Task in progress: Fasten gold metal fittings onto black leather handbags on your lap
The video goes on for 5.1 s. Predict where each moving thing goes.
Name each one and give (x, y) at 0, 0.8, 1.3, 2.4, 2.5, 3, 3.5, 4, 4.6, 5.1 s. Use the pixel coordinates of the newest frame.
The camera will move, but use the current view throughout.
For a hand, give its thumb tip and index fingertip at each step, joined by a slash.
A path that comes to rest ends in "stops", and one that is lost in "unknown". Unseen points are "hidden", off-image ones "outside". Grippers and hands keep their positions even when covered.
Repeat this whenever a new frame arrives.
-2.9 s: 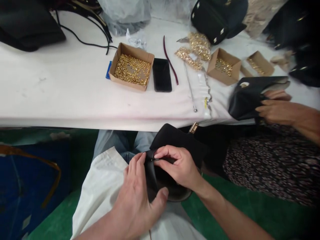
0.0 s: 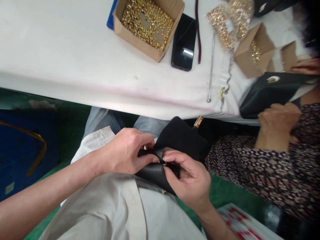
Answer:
black leather handbag with gold clasp: (173, 160) (173, 161) (180, 156) (173, 156) (173, 157) (173, 158) stops
left hand: (155, 157)/(149, 152) (153, 155)/(154, 150) (155, 157)/(152, 144) (136, 150)/(138, 157) (136, 150)/(137, 157) (137, 155)/(140, 154) (137, 155)/(140, 154) (137, 160)/(140, 157) (134, 171)/(140, 157) (132, 169)/(138, 163)
right hand: (166, 165)/(165, 160) (163, 165)/(162, 161) (157, 150)/(154, 144) (142, 149)/(139, 145) (142, 150)/(140, 142) (142, 156)/(136, 150) (146, 155)/(143, 153) (148, 156)/(143, 153) (152, 159)/(145, 162) (150, 159)/(146, 164)

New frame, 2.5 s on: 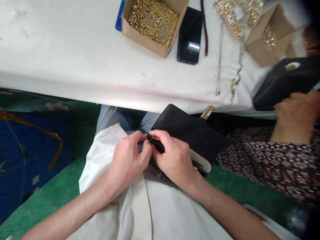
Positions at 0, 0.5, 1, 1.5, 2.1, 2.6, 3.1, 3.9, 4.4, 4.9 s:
left hand: (147, 142)/(147, 148) (147, 146)/(150, 145) (147, 147)/(150, 146) (147, 151)/(150, 149) (145, 161)/(150, 149) (144, 159)/(149, 153) (143, 158)/(148, 155) (143, 157)/(148, 159) (142, 157)/(150, 155) (143, 157)/(154, 152)
right hand: (151, 142)/(150, 134) (153, 147)/(146, 141) (156, 146)/(153, 145) (158, 147)/(153, 144) (161, 150)/(155, 152) (160, 149)/(156, 154) (159, 150)/(156, 156) (159, 150)/(156, 153) stops

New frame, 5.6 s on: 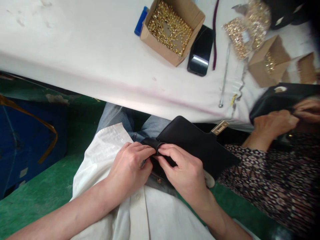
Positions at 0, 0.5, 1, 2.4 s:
black leather handbag with gold clasp: (187, 155) (186, 157) (185, 152) (177, 153)
left hand: (146, 158)/(155, 160) (143, 157)/(152, 160) (143, 147)/(154, 143) (136, 138)/(133, 142)
right hand: (162, 154)/(159, 154) (159, 155)/(154, 155) (158, 151)/(155, 150) (147, 142)/(145, 136)

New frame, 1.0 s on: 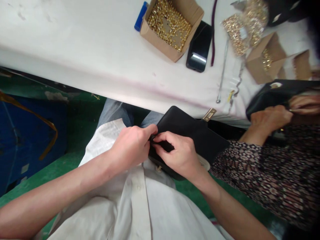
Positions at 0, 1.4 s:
black leather handbag with gold clasp: (184, 143) (176, 145)
left hand: (144, 140)/(154, 136) (137, 132)/(134, 135)
right hand: (158, 143)/(156, 142) (147, 136)/(145, 129)

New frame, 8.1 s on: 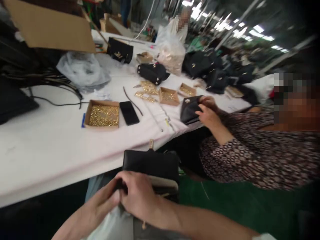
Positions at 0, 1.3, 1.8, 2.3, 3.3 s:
black leather handbag with gold clasp: (151, 190) (137, 191) (136, 192) (135, 193) (132, 197)
left hand: (120, 186)/(122, 177) (102, 207)/(106, 212) (103, 207)/(106, 210) (103, 206)/(103, 212) (103, 210)/(103, 216)
right hand: (121, 191)/(114, 181) (113, 202)/(100, 199) (114, 201)/(101, 200) (114, 200)/(102, 200) (113, 203)/(104, 200)

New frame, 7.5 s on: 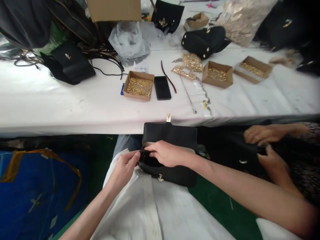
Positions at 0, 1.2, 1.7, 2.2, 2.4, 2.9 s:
black leather handbag with gold clasp: (169, 155) (160, 148) (160, 148) (163, 150) (165, 151) (167, 153)
right hand: (150, 155)/(147, 160) (136, 147)/(150, 148) (139, 148)/(147, 151) (141, 150)/(144, 156) (142, 151)/(144, 157) (143, 154)/(144, 155)

